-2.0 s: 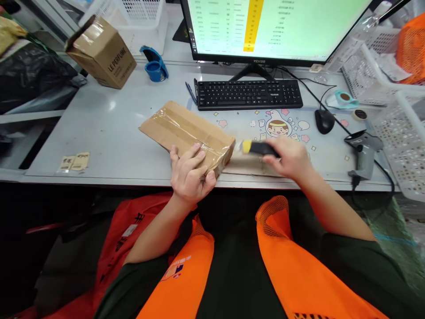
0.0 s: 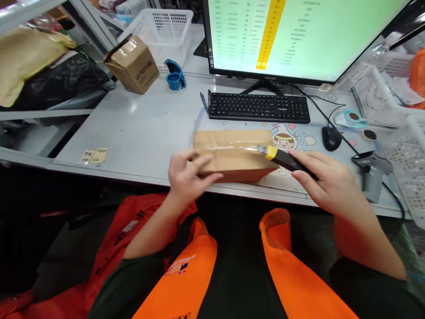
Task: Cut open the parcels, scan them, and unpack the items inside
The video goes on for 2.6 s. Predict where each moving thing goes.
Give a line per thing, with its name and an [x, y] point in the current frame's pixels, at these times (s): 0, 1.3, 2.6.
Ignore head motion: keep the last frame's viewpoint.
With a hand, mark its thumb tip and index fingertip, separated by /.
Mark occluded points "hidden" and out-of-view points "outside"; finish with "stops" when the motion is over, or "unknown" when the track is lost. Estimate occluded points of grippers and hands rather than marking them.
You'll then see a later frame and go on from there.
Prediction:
taped brown cardboard box: [234, 155] [244, 158] [237, 154]
black and yellow utility knife: [282, 159] [332, 167] [332, 167]
left hand: [219, 170]/[206, 154] [255, 149]/[267, 126] [229, 173]/[229, 166]
right hand: [292, 173]/[285, 152] [288, 152]/[281, 140] [267, 175]/[258, 167]

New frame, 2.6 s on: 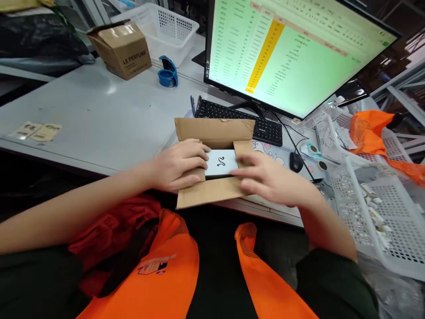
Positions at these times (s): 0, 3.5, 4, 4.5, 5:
glossy white product box: [221, 163] [195, 148] [171, 158] stops
grey barcode scanner: [323, 189] [293, 199] [316, 196] stops
left hand: [202, 179]/[204, 173] [206, 179]/[178, 166] [184, 180]/[149, 172] stops
right hand: [237, 186]/[231, 178] [284, 203]/[283, 191] [281, 160]/[282, 156] [254, 136]/[260, 136] [257, 139]/[264, 133]

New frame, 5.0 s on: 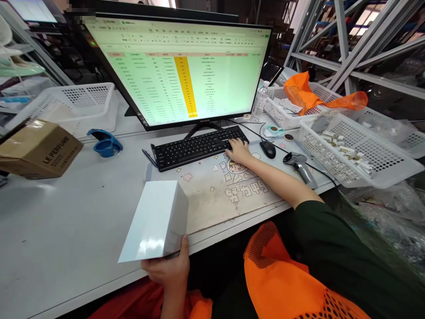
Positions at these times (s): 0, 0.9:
right hand: [226, 149]/[229, 140] [208, 141]/[212, 138]

